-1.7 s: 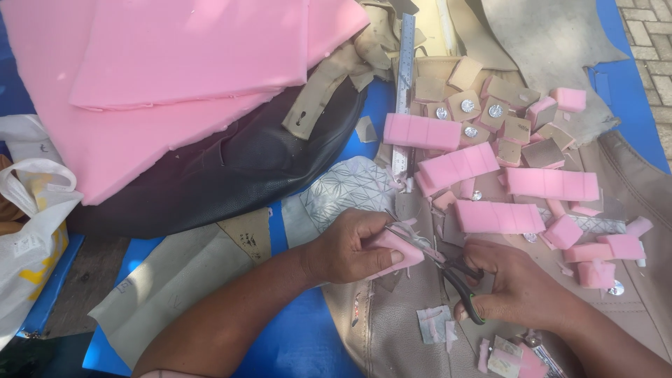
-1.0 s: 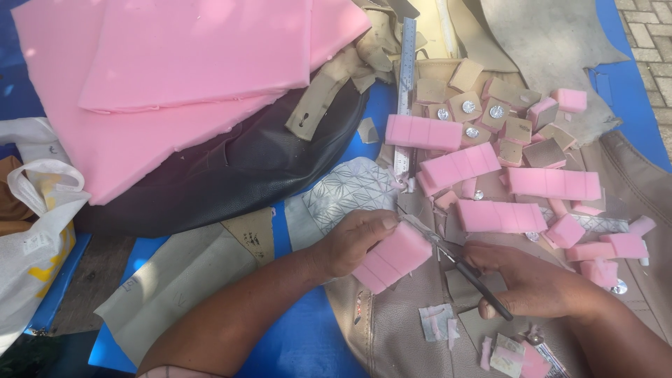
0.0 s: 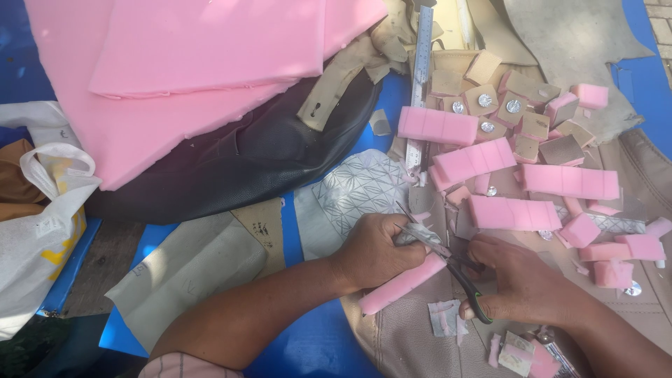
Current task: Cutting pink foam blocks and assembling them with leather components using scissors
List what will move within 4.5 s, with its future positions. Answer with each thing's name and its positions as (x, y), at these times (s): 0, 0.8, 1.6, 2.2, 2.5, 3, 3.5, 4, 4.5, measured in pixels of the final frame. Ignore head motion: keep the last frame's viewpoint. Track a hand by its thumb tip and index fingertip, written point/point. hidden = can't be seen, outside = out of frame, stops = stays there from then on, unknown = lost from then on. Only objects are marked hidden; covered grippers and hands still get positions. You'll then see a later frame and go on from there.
pink foam block with marked lines: (403, 283) (388, 294) stops
grey leather strip with patterned backing: (416, 235) (410, 245) (410, 255) (425, 237) (425, 242) (424, 240) (425, 241) (421, 255) (417, 259)
left hand: (419, 245)/(409, 255) (419, 236)/(381, 244) (424, 244)/(388, 255) (419, 230)/(417, 236) (423, 230)/(411, 244) (418, 228)/(408, 244) (422, 229)/(414, 240) (428, 243)/(440, 231) (428, 248)/(437, 234)
right hand: (463, 310)/(487, 279) (471, 304)/(487, 286) (459, 307)/(491, 285) (461, 299)/(491, 284) (467, 302)/(488, 286) (453, 302)/(481, 287) (454, 302)/(471, 290) (483, 312)/(481, 305) (496, 322)/(481, 319)

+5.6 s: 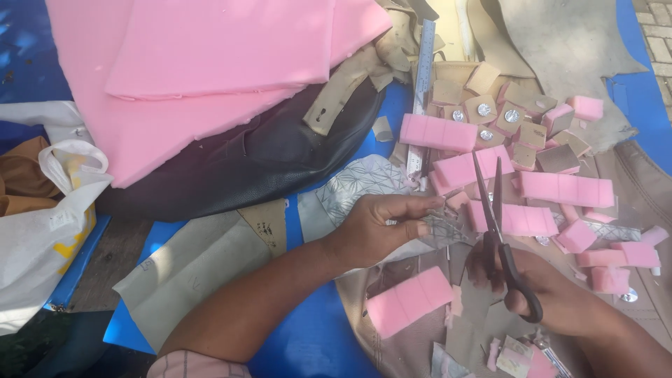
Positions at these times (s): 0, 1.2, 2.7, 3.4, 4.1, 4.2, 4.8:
black and green handled scissors: (498, 237) (483, 242) stops
pink foam block with marked lines: (410, 301) (410, 301) (445, 248) (441, 227) (449, 238) (452, 243) (466, 269)
grey leather strip with patterned backing: (441, 228) (505, 291) stops
small glue tube: (551, 356) (551, 356) (531, 328) (477, 250) (474, 256) (474, 257) hidden
left hand: (427, 231)/(437, 201) (442, 231)/(433, 245) (436, 223)/(466, 252) (459, 256)/(447, 236) (463, 259)/(453, 242) (454, 260)/(454, 241) (473, 276)/(470, 243)
right hand: (522, 295)/(482, 289) (524, 251)/(514, 251) (538, 345)/(518, 322) (472, 262)/(484, 240) (474, 262)/(487, 252) (472, 269)/(487, 254) (508, 257)/(496, 252)

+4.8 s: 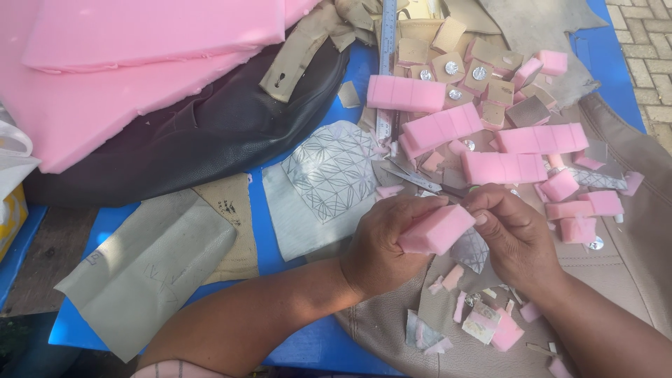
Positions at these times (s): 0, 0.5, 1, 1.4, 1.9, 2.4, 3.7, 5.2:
pink foam block with marked lines: (436, 230) (432, 230) (407, 193) (400, 187) (428, 221) (453, 261) (453, 215) (434, 207)
small glue tube: hidden hidden (437, 222) (436, 218) (450, 247) (468, 223) (472, 251) (466, 234)
left hand: (444, 237)/(438, 201) (437, 236)/(436, 202) (411, 219)/(411, 193) (410, 210)/(404, 191) (436, 223)/(436, 194) (457, 246)/(452, 221) (434, 225)/(453, 189) (409, 207)/(440, 174)
right hand: (478, 214)/(466, 212) (454, 243)/(461, 203) (431, 243)/(422, 222) (438, 236)/(444, 193) (449, 232)/(452, 216) (476, 242)/(485, 232) (506, 251)/(511, 246) (479, 219)/(490, 204)

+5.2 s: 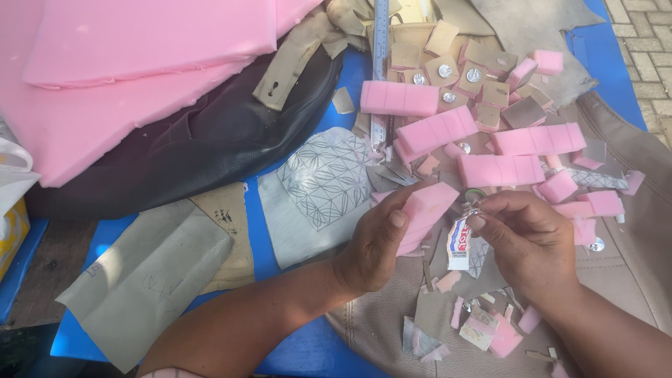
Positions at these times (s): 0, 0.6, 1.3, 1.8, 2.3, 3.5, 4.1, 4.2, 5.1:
pink foam block with marked lines: (425, 213) (405, 210) (403, 213) (406, 215) (404, 213) (398, 208) (413, 211) (410, 212) (420, 217)
grey leather strip with patterned backing: (478, 252) (478, 252) (478, 252) (478, 252) (478, 252) (478, 252) (462, 216) (462, 196) (442, 220)
small glue tube: (461, 239) (401, 284) (396, 288) (403, 278) (399, 281) (506, 236) stops
left hand: (399, 215)/(432, 179) (373, 204)/(427, 217) (369, 212)/(422, 212) (373, 214)/(427, 219) (369, 213)/(423, 220) (368, 189)/(415, 196) (386, 190)/(429, 187) (384, 189)/(431, 196) (396, 193)/(441, 185)
right hand: (475, 223)/(485, 208) (424, 266)/(421, 258) (419, 270)/(418, 265) (427, 257)/(426, 251) (421, 261)/(417, 254) (519, 212)/(523, 210) (496, 200)/(500, 190) (511, 181)/(519, 178) (471, 228)/(476, 190)

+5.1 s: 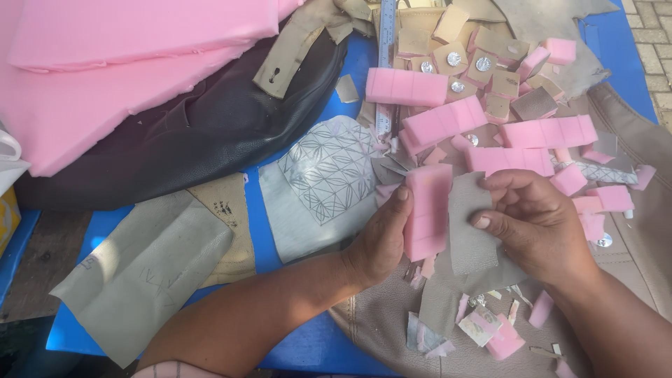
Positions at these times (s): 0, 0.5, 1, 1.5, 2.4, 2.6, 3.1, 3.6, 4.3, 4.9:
pink foam block with marked lines: (427, 211) (428, 216) (432, 207) (438, 202) (429, 173) (419, 184) (446, 199) (469, 188) (398, 185) (404, 196)
grey leather strip with patterned backing: (472, 223) (459, 229) (455, 227) (463, 225) (450, 208) (444, 219) (462, 232) (487, 203) hidden hidden
left hand: (404, 187)/(449, 178) (419, 199)/(457, 184) (437, 225)/(453, 198) (440, 218)/(450, 195) (435, 198)/(431, 194) (429, 185)/(426, 181) (440, 215)/(434, 210) (406, 189)/(415, 214) (401, 188)/(398, 148) (403, 201)/(404, 163)
right hand: (478, 223)/(485, 183) (463, 233)/(469, 198) (457, 233)/(464, 200) (458, 224)/(476, 188) (426, 248)/(423, 191) (432, 258)/(422, 199) (445, 227)/(433, 195) (490, 210)/(506, 181) (495, 210)/(489, 207) (452, 280)/(444, 271)

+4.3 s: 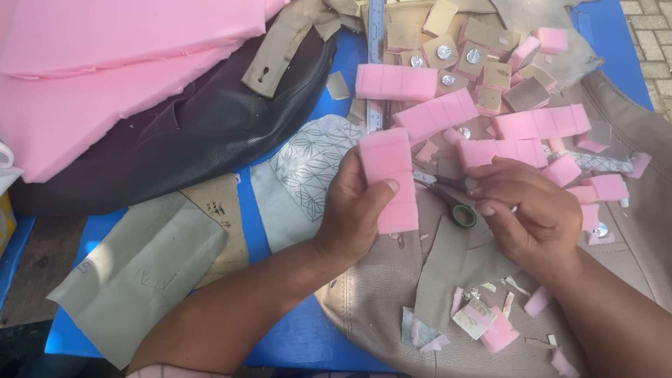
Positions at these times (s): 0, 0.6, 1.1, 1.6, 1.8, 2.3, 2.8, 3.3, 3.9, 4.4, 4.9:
pink foam block with marked lines: (390, 181) (396, 192) (408, 191) (406, 183) (407, 182) (428, 196) (435, 193) (434, 190) (432, 192) (427, 190) (429, 234)
long grey leather strip: (442, 275) (435, 295) (448, 194) (438, 209) (437, 219) (440, 227) (448, 220) (446, 223) (437, 229) (440, 227) (439, 255)
left hand: (391, 184)/(389, 144) (395, 197)/(396, 159) (408, 191)/(417, 166) (423, 208)/(423, 151) (425, 207)/(412, 157) (433, 217)/(443, 184) (419, 201)/(445, 176) (416, 201)/(443, 172) (433, 210)/(443, 190) (421, 201)/(419, 172) (427, 283)/(425, 224)
right hand: (485, 203)/(480, 200) (447, 274)/(438, 266) (460, 197)/(447, 191) (447, 204)/(433, 205) (441, 207)/(427, 203) (458, 212)/(463, 204) (470, 200)/(477, 191) (468, 203)/(475, 192) (457, 205)/(479, 185) (438, 240)/(433, 201) (442, 258)/(427, 217)

